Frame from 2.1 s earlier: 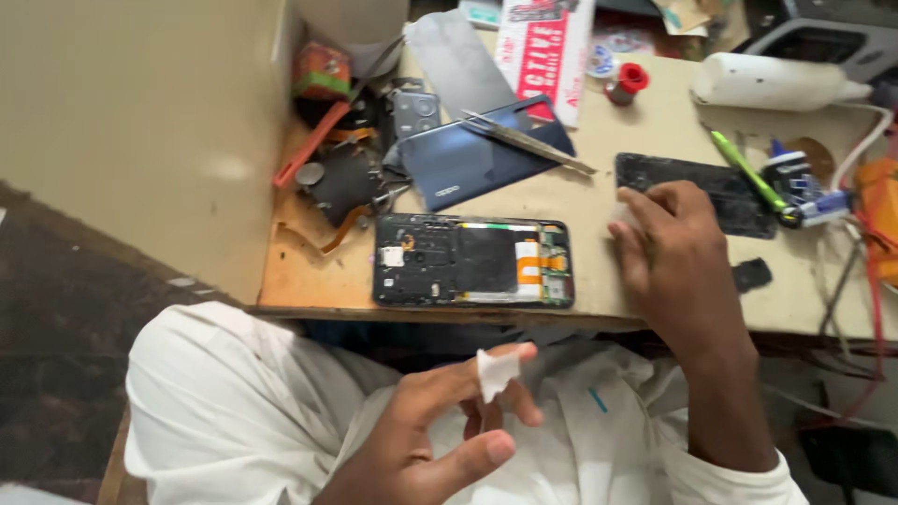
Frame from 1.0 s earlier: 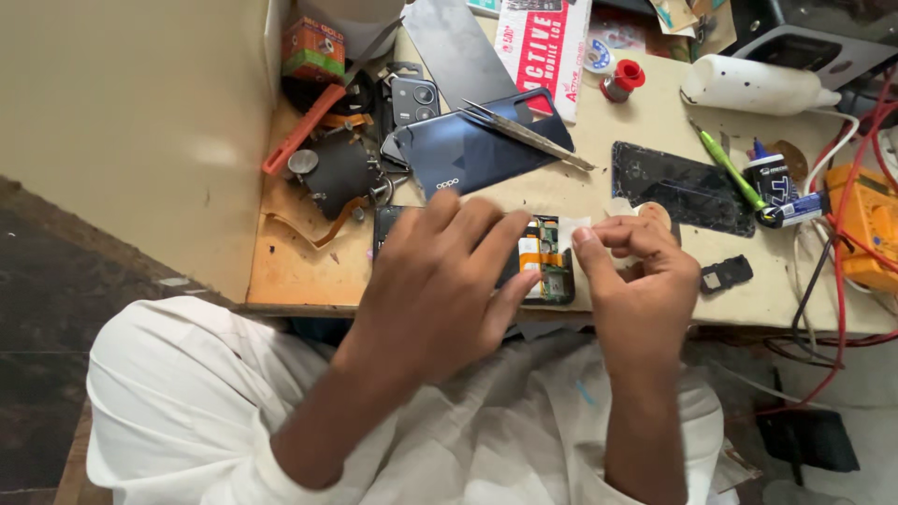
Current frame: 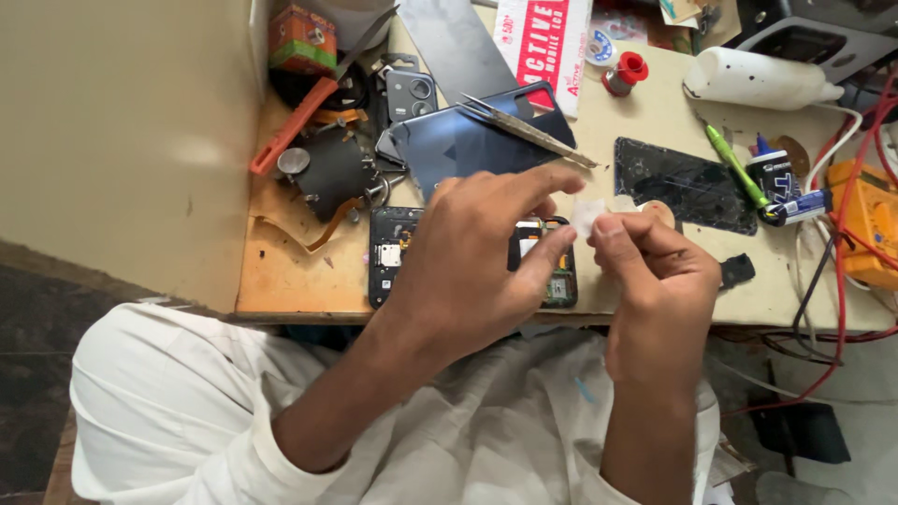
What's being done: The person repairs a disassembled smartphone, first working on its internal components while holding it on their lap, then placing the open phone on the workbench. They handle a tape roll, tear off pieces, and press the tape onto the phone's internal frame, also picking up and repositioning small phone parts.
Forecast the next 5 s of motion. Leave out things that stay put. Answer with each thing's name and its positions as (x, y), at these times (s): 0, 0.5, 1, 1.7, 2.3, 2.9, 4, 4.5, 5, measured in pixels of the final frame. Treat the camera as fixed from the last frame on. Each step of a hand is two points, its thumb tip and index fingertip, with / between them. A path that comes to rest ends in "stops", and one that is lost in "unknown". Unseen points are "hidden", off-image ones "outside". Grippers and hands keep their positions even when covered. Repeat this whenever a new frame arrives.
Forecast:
small white tape piece: (586, 217) (578, 244) (567, 293) (525, 262) (447, 199) (381, 220) (385, 210) (411, 201) (421, 188)
blue and black glue tube: (776, 181) (776, 181) (776, 181) (776, 181) (776, 181) (776, 181) (714, 52) (681, 86) (681, 86)
white plastic squeeze bottle: (758, 80) (758, 80) (758, 80) (758, 80) (758, 80) outside (779, 21) stops
cracked black phone panel: (685, 185) (685, 185) (685, 185) (685, 185) (685, 185) (685, 185) (685, 185) (640, 113) (655, 107)
left hand: (564, 240)/(575, 186) (563, 262)/(577, 233) (553, 329)/(566, 301) (510, 282)/(520, 263) (444, 220)/(442, 204) (377, 230)/(371, 216) (385, 227)/(380, 212) (414, 221)/(409, 202) (423, 205)/(415, 191)
right hand: (603, 225)/(594, 229) (584, 263)/(584, 256) (571, 325)/(589, 298) (722, 230)/(752, 195) (749, 111)/(766, 52) (894, 23)/outside (694, 66)/(700, 38) (638, 178)/(620, 105) (658, 160)/(651, 103)

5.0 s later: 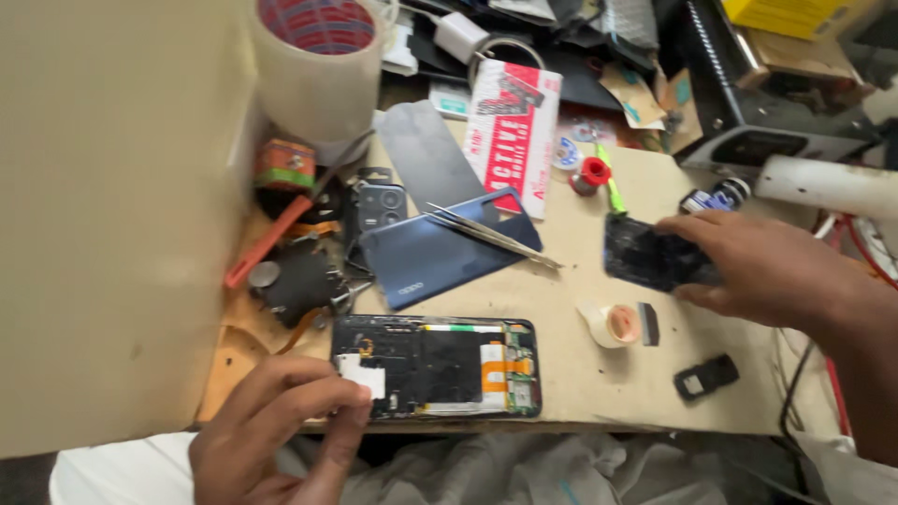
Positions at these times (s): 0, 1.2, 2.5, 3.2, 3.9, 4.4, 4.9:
small white tape piece: (363, 379) (337, 385) (332, 400) (341, 415) (366, 416) (373, 426) (351, 426)
green screwdriver: (610, 180) (637, 157) (626, 156) hidden hidden hidden hidden
cracked black phone panel: (662, 260) (599, 281) stops
red and white Active package: (511, 136) (511, 136) (484, 128) (682, 87) (531, 163) stops
blue Oppo back cover: (450, 250) (450, 250) (450, 250) (450, 250) (444, 243) (467, 239) (533, 168)
left hand: (366, 398)/(351, 389) (336, 407)/(323, 397) (335, 409)/(315, 409) (347, 427)/(332, 424) (367, 430)/(358, 427) (372, 446)/(359, 440) (353, 447)/(340, 441)
right hand: (675, 297)/(660, 227) (648, 142)/(640, 131) (499, 135)/(513, 120) (677, 102)/(713, 70) (485, 276)/(434, 175) (521, 267)/(470, 190) (568, 198)/(563, 161)

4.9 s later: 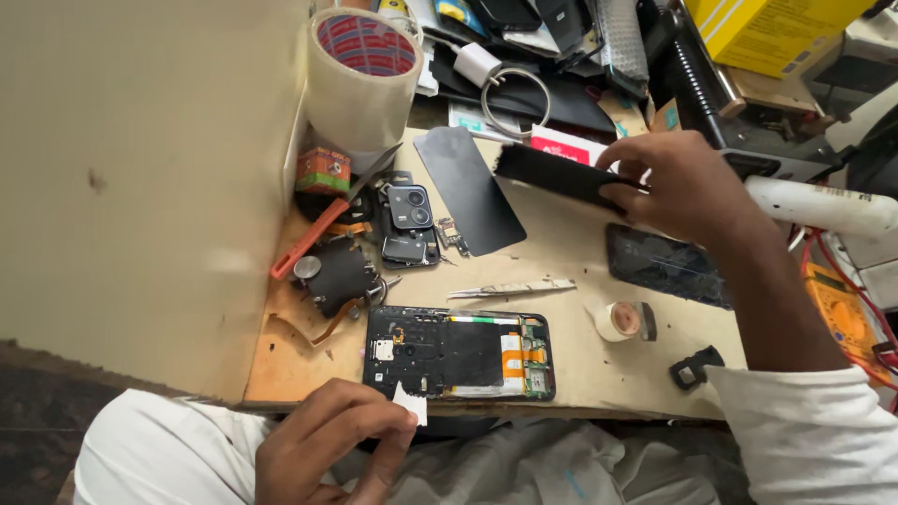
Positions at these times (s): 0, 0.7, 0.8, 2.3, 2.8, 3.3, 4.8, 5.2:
blue Oppo back cover: (565, 173) (532, 187) (521, 194) (495, 198) stops
dual-lens camera cover: (410, 206) (410, 206) (410, 206) (399, 198) (419, 159) hidden (386, 197) (386, 197)
right hand: (602, 199)/(597, 165) (566, 233)/(564, 207) (553, 236)/(555, 209) (417, 234)/(373, 178) (430, 195)/(402, 133) (408, 232)/(385, 178) outside/(584, 495) outside

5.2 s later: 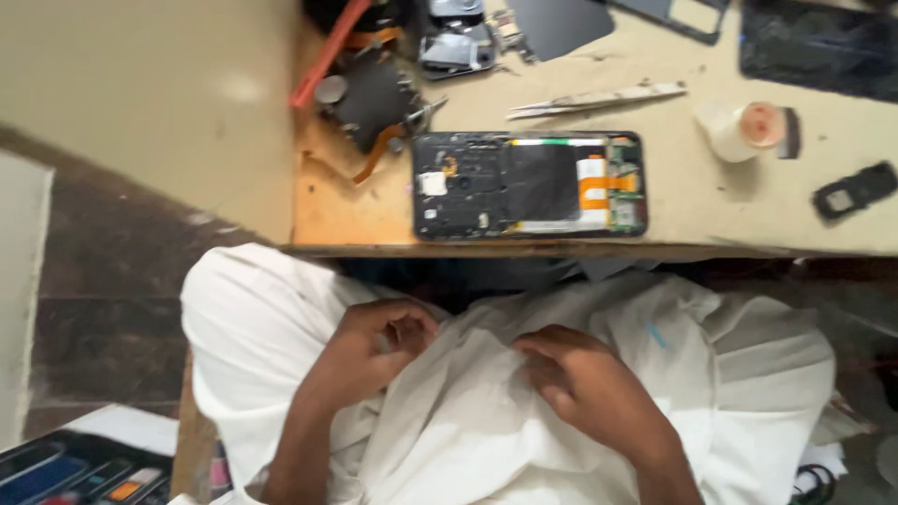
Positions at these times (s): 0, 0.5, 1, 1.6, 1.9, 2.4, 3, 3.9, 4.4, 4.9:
small white tape piece: hidden hidden (548, 285) (470, 295) (464, 303) (458, 292) (456, 289) (475, 279) stops
small black speaker module: (855, 192) (855, 192) (855, 192) (855, 192) (855, 192) (796, 117) (797, 150) (750, 164) (623, 164) (641, 162)
left hand: (421, 346)/(434, 336) (435, 329)/(439, 322) (434, 324)/(439, 316) (468, 303)/(464, 294) (450, 311)/(453, 308) (445, 301)/(449, 294) (449, 293)/(457, 282) (466, 285)/(467, 277) (466, 283)/(474, 273) (467, 282)/(475, 261)
right hand: (537, 386)/(522, 352) (512, 395)/(508, 381) (561, 287)/(564, 274) (480, 301)/(480, 292) (564, 296)/(570, 272) (794, 151)/(827, 126) (829, 177)/(834, 168) (765, 195)/(782, 182) (640, 187)/(655, 167) (653, 184)/(680, 153)

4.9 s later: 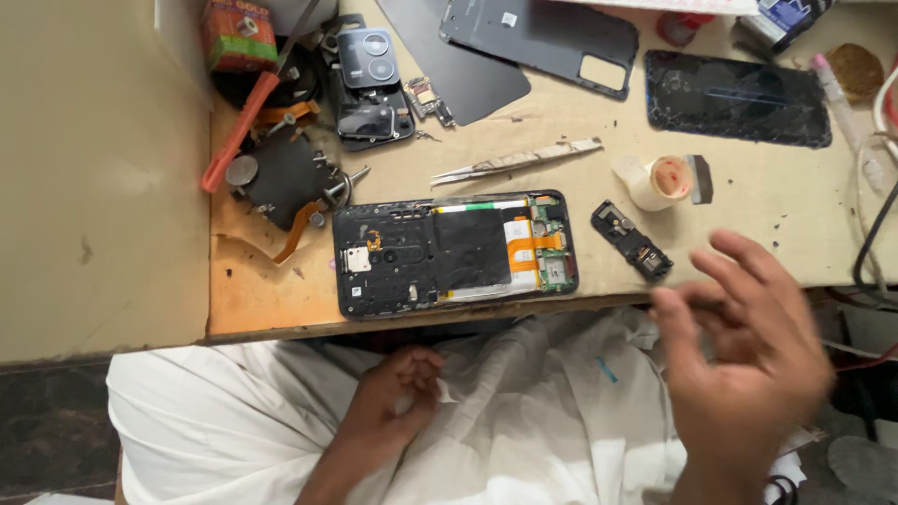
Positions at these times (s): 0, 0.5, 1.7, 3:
small white tape piece: (445, 391) (482, 436) (500, 444) (488, 468)
left hand: (434, 398)/(442, 369) (473, 441)/(467, 394) (483, 455)/(483, 451) (474, 452)/(486, 457)
right hand: (668, 298)/(701, 259) (496, 464)/(498, 431) (504, 457)/(506, 434) (502, 478)/(502, 463)

